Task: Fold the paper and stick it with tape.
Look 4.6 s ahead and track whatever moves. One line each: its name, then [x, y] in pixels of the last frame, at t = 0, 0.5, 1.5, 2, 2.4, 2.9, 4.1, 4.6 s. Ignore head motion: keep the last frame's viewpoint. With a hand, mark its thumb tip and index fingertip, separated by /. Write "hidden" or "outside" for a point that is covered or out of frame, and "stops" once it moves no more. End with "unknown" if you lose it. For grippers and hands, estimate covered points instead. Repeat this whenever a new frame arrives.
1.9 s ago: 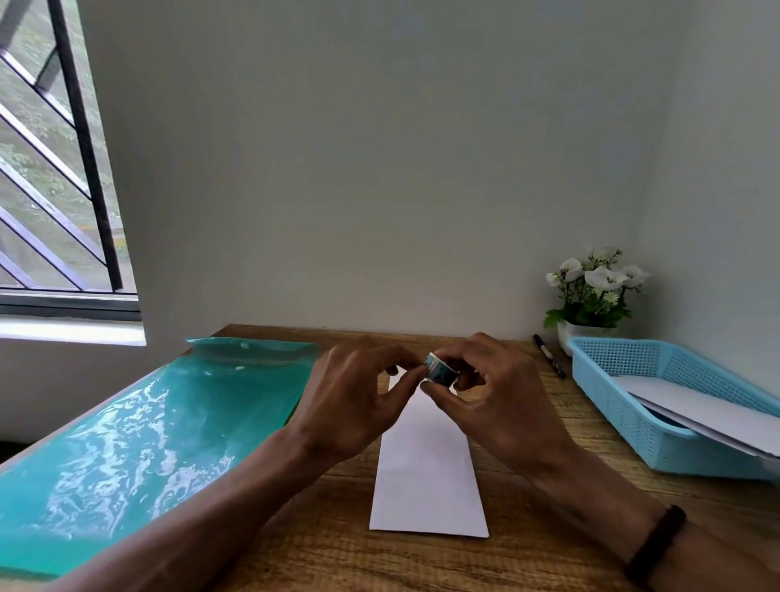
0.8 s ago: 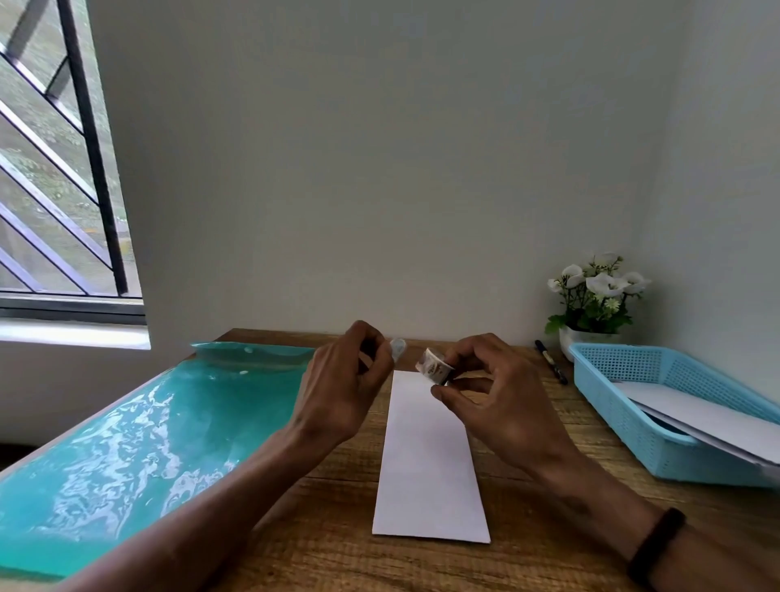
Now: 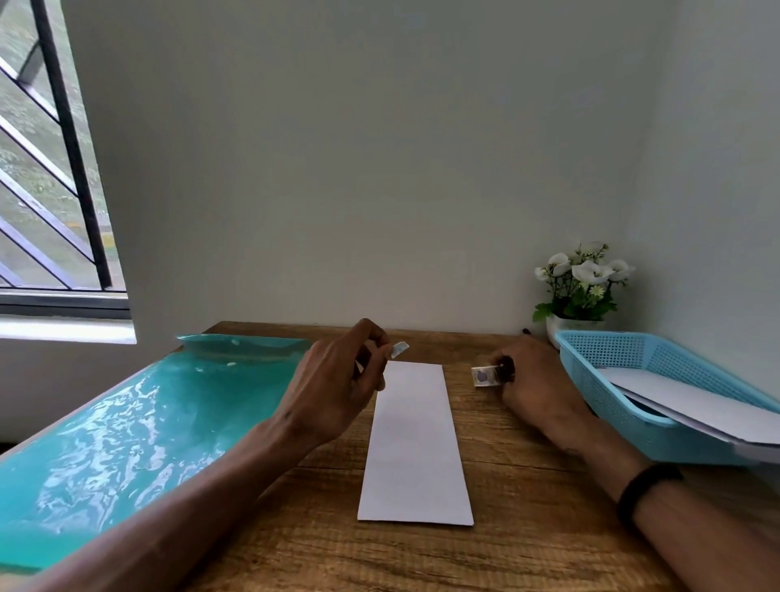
folded white paper: [414, 437] [414, 437] [426, 422] [405, 352] [406, 332] [356, 285] stops
small teal piece of tape: [399, 349] [418, 363] [446, 351] [469, 322] [491, 302] [425, 365] [434, 363] hidden
left hand: [392, 348]/[388, 347] [397, 362]/[405, 355] [389, 353]/[375, 359] [394, 361]/[393, 345] [427, 398]/[424, 372] [394, 367]/[393, 349] [407, 367]/[399, 344] [423, 367]/[411, 343]
right hand: [493, 388]/[486, 371] [428, 353]/[431, 357] [424, 403]/[450, 327] [436, 370]/[498, 294] [450, 339]/[521, 279] [426, 361]/[451, 323] [436, 359]/[458, 345] [433, 360]/[455, 345]

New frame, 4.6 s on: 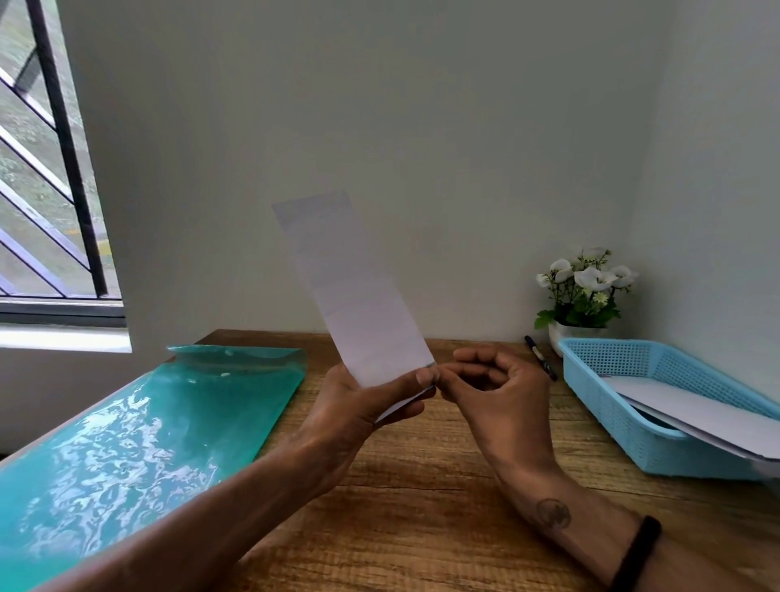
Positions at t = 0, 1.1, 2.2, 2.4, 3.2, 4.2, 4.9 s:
folded white paper: [353, 299] [354, 292] [363, 301] [377, 298] [389, 312] [723, 294] outside
small teal piece of tape: hidden [417, 382] [418, 384] [422, 387] [370, 404] [636, 171] hidden
left hand: [423, 378]/[411, 353] [417, 383]/[395, 356] [406, 398]/[383, 359] [398, 378]/[379, 345] [366, 274]/[372, 269] [721, 448]/outside outside
right hand: [434, 370]/[456, 355] [426, 376]/[453, 343] [434, 390]/[435, 369] [431, 384]/[436, 367] [479, 274]/[476, 224] outside outside

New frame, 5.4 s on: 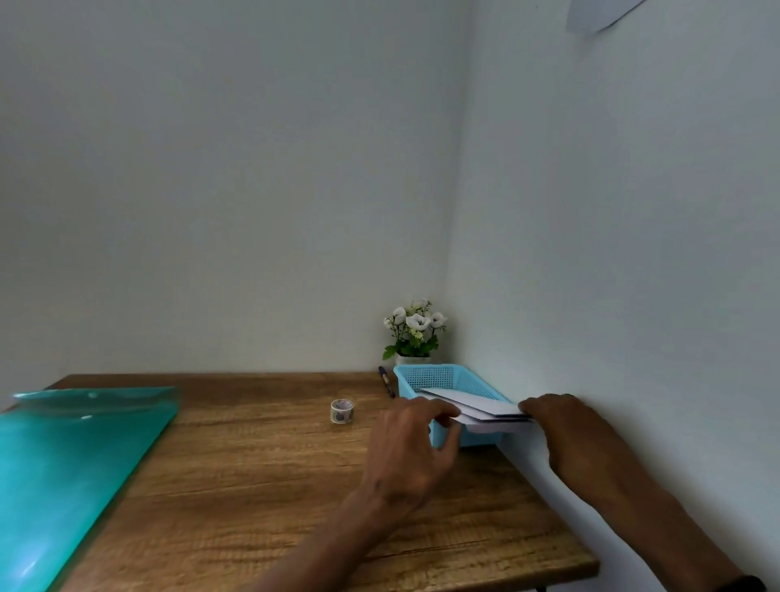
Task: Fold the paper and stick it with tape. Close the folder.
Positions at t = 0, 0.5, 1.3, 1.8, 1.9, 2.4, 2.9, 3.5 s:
small roll of patterned tape: [342, 411] [342, 411] [354, 389] [372, 372] stops
green plastic folder: [63, 464] [63, 464] [63, 464] [63, 464] [63, 464] outside outside outside
left hand: [468, 425]/[460, 404] [477, 415]/[463, 403] [357, 386]/[348, 380] [362, 379]/[355, 359] [354, 388]/[352, 368] [136, 396]/[123, 401] [66, 431]/[55, 436] [64, 430]/[53, 433]
right hand: [549, 433]/[519, 408] [516, 444]/[499, 405] [361, 412]/[359, 409] [362, 402]/[368, 382] [362, 401]/[367, 388] [228, 415]/[227, 388] [111, 406]/[95, 404] [97, 416]/[91, 422]

